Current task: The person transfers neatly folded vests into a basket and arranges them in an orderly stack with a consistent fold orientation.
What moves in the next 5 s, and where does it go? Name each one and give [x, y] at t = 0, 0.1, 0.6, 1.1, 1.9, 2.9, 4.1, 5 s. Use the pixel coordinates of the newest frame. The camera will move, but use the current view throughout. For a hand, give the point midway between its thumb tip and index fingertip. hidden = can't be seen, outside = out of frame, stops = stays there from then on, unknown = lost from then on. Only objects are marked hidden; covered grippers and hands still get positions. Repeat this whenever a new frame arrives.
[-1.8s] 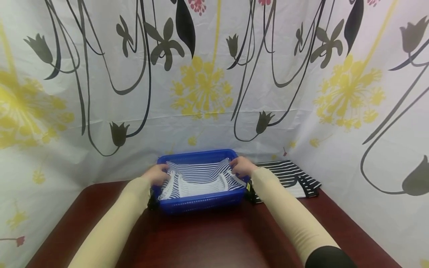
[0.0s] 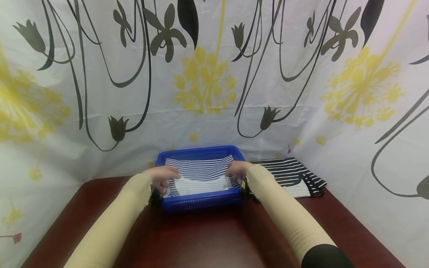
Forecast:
left hand: [183, 175] [183, 175] [182, 175] [177, 171] [221, 156] [272, 176] [259, 180] [260, 179]
right hand: [230, 171] [230, 172] [228, 172] [224, 172] [272, 154] [317, 171] [317, 185] [317, 187]

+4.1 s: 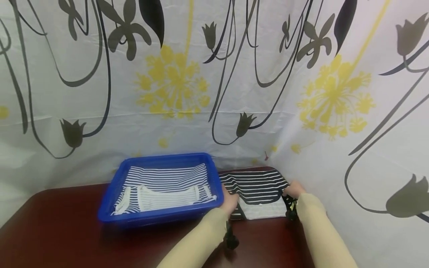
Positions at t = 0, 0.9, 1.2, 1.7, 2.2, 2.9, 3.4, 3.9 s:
black vest with white stripes: [257, 193] [257, 197] [258, 198] [259, 200] [261, 201] [264, 204] [267, 206] [273, 204]
left hand: [232, 189] [233, 189] [233, 189] [236, 193] [235, 192] [241, 198] [241, 196] [243, 194]
right hand: [291, 194] [291, 196] [291, 195] [291, 195] [296, 196] [298, 197] [304, 197] [313, 195]

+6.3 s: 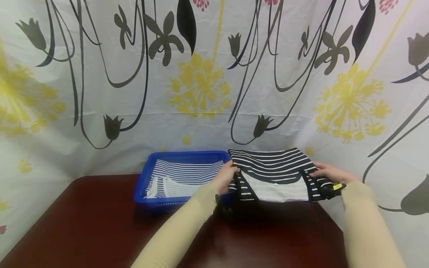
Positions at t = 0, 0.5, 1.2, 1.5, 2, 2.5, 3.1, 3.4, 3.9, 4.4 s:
black vest with white stripes: [273, 175] [257, 171] [226, 166] [213, 164] [195, 162] [191, 162] [190, 165] [190, 166] [191, 170] [190, 171]
left hand: [241, 165] [225, 161] [198, 157] [185, 155] [168, 152] [163, 154] [162, 156] [163, 157] [162, 159] [161, 161]

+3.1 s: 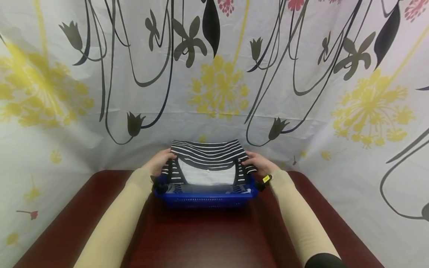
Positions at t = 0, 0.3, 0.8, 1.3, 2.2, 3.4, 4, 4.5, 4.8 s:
black vest with white stripes: [207, 164] [207, 165] [208, 168] [207, 170] [207, 172] [206, 174] stops
left hand: [181, 154] [181, 155] [181, 157] [180, 158] [183, 159] [180, 159] [180, 162] stops

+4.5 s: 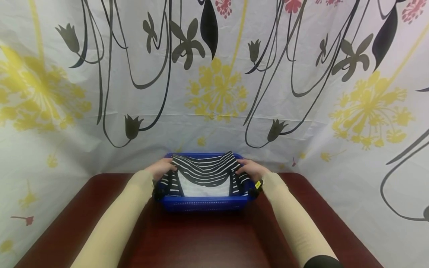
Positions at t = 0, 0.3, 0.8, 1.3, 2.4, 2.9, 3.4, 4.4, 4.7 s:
left hand: [178, 165] [178, 166] [178, 166] [178, 166] [178, 167] [177, 168] [175, 168] [171, 167] [169, 166]
right hand: [240, 167] [240, 167] [239, 167] [239, 167] [239, 168] [239, 168] [242, 168] [248, 166] [249, 166]

